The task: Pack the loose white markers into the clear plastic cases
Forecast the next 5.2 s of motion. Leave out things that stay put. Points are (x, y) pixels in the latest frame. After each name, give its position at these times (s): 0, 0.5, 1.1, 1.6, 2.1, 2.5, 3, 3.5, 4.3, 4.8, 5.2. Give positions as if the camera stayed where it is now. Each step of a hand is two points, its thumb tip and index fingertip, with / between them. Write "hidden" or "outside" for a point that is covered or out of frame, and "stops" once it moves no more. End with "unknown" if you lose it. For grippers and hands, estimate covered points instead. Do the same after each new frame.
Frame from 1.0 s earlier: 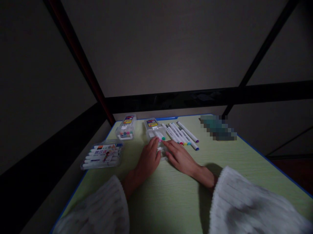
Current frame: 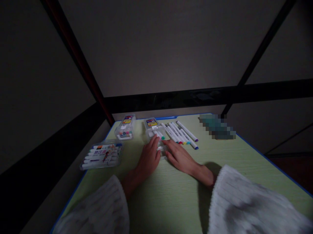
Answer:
left hand: (158, 150)/(161, 138) (158, 150)/(160, 136) (158, 151)/(157, 134) (158, 151)/(160, 137) (158, 150)/(161, 138) (158, 150)/(160, 136) (158, 150)/(159, 136) (157, 150)/(160, 141) (158, 152)/(160, 155) stops
right hand: (166, 152)/(160, 142) (165, 151)/(159, 139) (165, 152)/(159, 141) (165, 151)/(159, 142) (165, 151)/(159, 142) (165, 151)/(159, 143) (165, 151)/(160, 145) (166, 151)/(163, 148) (174, 143)/(173, 145) (188, 138)/(187, 139) (185, 138)/(188, 140)

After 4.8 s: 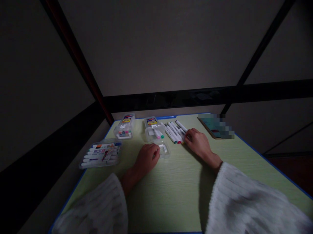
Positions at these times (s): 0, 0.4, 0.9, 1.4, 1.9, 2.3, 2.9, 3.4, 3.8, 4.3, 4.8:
white marker with turquoise end: (179, 131) (179, 131) (180, 132) (181, 130) (181, 129) (182, 129) (183, 136) (170, 141) (169, 142) (167, 143) (163, 143)
left hand: (157, 151)/(159, 154) (157, 151)/(159, 154) (158, 151)/(159, 154) (158, 151)/(159, 154) (158, 151)/(160, 154) (158, 151)/(160, 154) (163, 154)/(166, 158) (162, 151)/(164, 154) (158, 149)/(161, 142) (157, 149)/(161, 140) (156, 149)/(160, 139)
right hand: (187, 137)/(186, 138) (184, 137)/(187, 140) (184, 140)/(188, 140) (185, 134)/(187, 134) (186, 131)/(184, 128) (188, 131)/(189, 130) (194, 139)/(201, 138) (175, 146)/(181, 146) (171, 148)/(175, 149) (169, 150)/(171, 149) (168, 152)/(168, 150)

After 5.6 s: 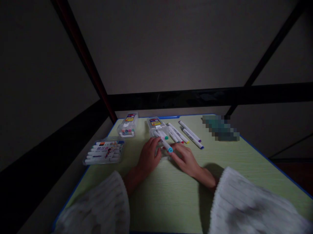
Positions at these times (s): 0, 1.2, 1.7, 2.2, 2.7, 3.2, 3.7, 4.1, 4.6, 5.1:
white marker with turquoise end: (164, 143) (160, 140) (159, 139) (158, 139) stops
right hand: (169, 152)/(170, 155) (166, 153)/(162, 150) (164, 154)/(163, 151) (165, 154)/(162, 148) (164, 154)/(161, 147) (165, 153)/(162, 147) (163, 155)/(161, 152) (165, 159)/(162, 156) (166, 161)/(164, 159) (166, 162)/(164, 159)

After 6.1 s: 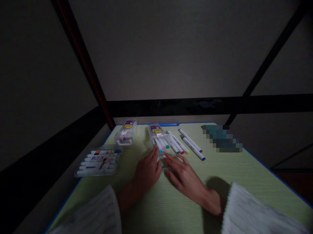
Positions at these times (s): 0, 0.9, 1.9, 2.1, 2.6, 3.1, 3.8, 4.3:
right hand: (168, 171)/(159, 161) (166, 172)/(159, 163) (164, 173)/(159, 163) (164, 172)/(159, 163) (164, 173)/(159, 163) (164, 173)/(159, 163) (164, 173)/(160, 164) (172, 166)/(169, 168)

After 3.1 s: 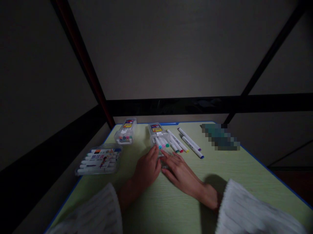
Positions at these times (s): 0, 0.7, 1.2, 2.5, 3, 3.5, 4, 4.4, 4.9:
white marker with dark blue end: (192, 146) (192, 146) (192, 146) (190, 144) (190, 145) (189, 137) (188, 133) (183, 142) (181, 147)
left hand: (157, 160)/(160, 147) (157, 160)/(159, 147) (157, 159)/(160, 148) (157, 159)/(160, 156) stops
right hand: (163, 170)/(158, 161) (164, 170)/(159, 162) (171, 164)/(168, 166) (196, 151)/(198, 152) (195, 150)/(198, 153) (195, 143)/(198, 145) (199, 145)/(197, 144) (201, 153)/(195, 151) (194, 156)/(189, 154)

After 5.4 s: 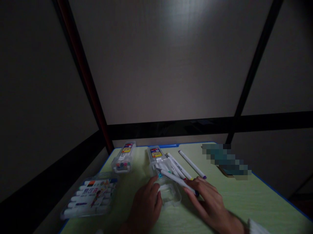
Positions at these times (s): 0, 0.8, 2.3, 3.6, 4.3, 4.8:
white marker with dark blue end: (177, 180) (173, 180) (163, 181) (159, 178) (157, 177) (156, 175)
left hand: (156, 193)/(161, 191) (157, 192)/(162, 186) (155, 191)/(159, 182) (156, 193)/(160, 180) (156, 191)/(159, 177) (156, 191)/(159, 176)
right hand: (187, 191)/(184, 188) (180, 195)/(176, 189) (170, 197)/(164, 187) (171, 197)/(163, 182) (169, 206)/(160, 183) (168, 206)/(161, 183)

